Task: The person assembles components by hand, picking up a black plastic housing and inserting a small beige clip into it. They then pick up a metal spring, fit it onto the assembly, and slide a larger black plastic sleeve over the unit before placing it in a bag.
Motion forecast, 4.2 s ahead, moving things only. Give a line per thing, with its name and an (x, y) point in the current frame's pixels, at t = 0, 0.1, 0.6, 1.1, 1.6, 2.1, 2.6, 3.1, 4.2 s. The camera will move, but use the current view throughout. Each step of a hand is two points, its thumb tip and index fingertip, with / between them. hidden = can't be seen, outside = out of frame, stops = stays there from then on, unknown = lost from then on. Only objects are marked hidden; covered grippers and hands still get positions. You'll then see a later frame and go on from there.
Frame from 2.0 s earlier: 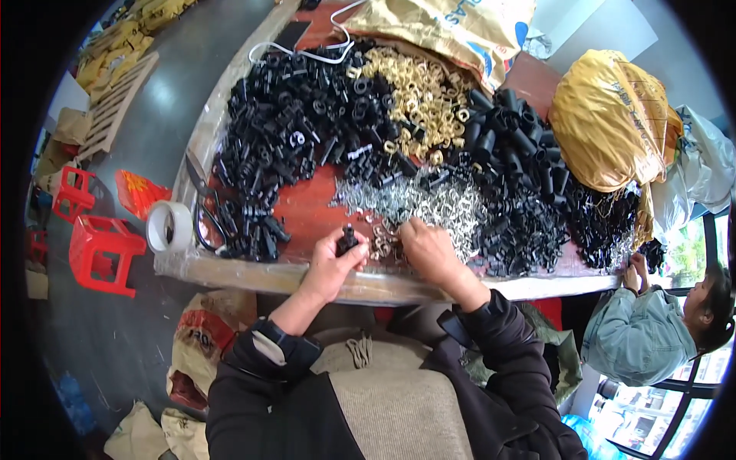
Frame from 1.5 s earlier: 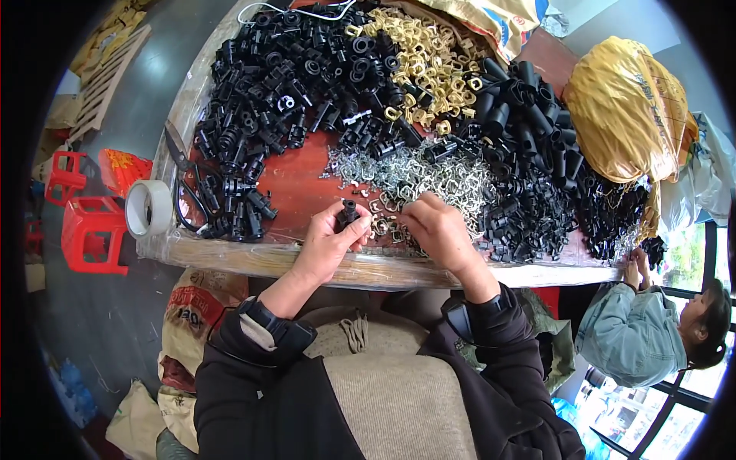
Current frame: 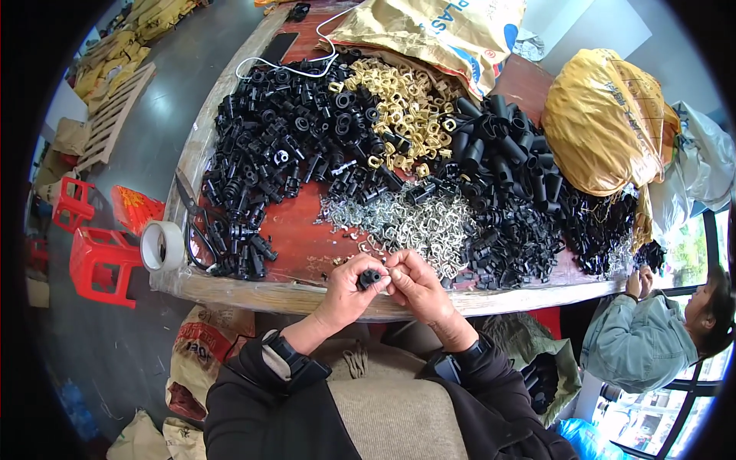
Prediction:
black plastic housing: (367, 279) (368, 283) (364, 274) (369, 279) (394, 283) (402, 292) (393, 288) (376, 267) (394, 261)
left hand: (386, 280)/(382, 274) (387, 283)/(383, 277) (385, 278)/(382, 278) (385, 280)/(387, 281) (380, 279)/(395, 272) (394, 293)/(407, 289) (383, 293)/(395, 287) (367, 274)/(377, 268) (380, 264)/(396, 260)
right hand: (393, 269)/(390, 267) (394, 273)/(391, 270) (392, 280)/(392, 276) (398, 293)/(397, 287) (406, 296)/(405, 289) (406, 308)/(405, 300) (411, 297)/(415, 292) (418, 262)/(423, 262) (414, 276)/(411, 275)

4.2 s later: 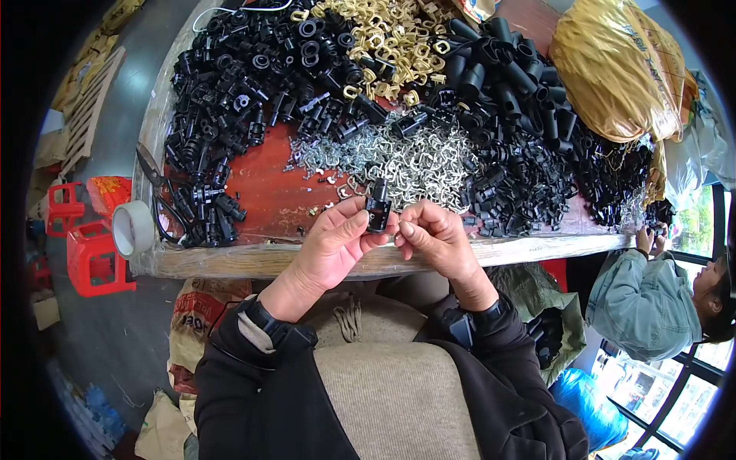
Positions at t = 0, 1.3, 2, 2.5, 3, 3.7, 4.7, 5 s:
black plastic housing: (377, 208) (376, 216) (395, 241) (400, 246) (363, 224) (382, 227) (394, 234) (391, 251)
silver U-shaped metal clip: (397, 232) (402, 228) (395, 251) hidden hidden hidden hidden hidden
small beige clip: (412, 99) (412, 99) (412, 99) (412, 99) (412, 99) (399, 218) (395, 250) (387, 252)
left hand: (360, 213)/(381, 206) (364, 229)/(380, 215) (376, 248)/(388, 236) (389, 259)/(398, 250) (353, 235)/(365, 226) (368, 243)/(379, 223) (377, 250)/(383, 229) (377, 258)/(386, 248)
right hand: (404, 225)/(401, 223) (409, 226)/(407, 228) (404, 254)/(410, 252) (401, 263)/(414, 254) (421, 123)/(425, 118) (400, 215)/(400, 223) (404, 245)/(409, 241) (395, 252)/(407, 235)

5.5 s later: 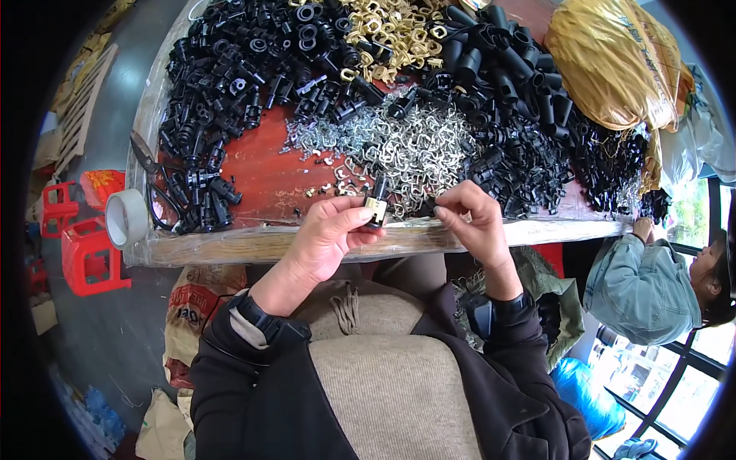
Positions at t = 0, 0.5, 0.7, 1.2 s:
small black plastic piece: (427, 208) (433, 194) (435, 188) (403, 199)
right hand: (434, 214)/(440, 204) (428, 191)/(435, 185) (433, 190)/(436, 188) (412, 203)/(407, 188)

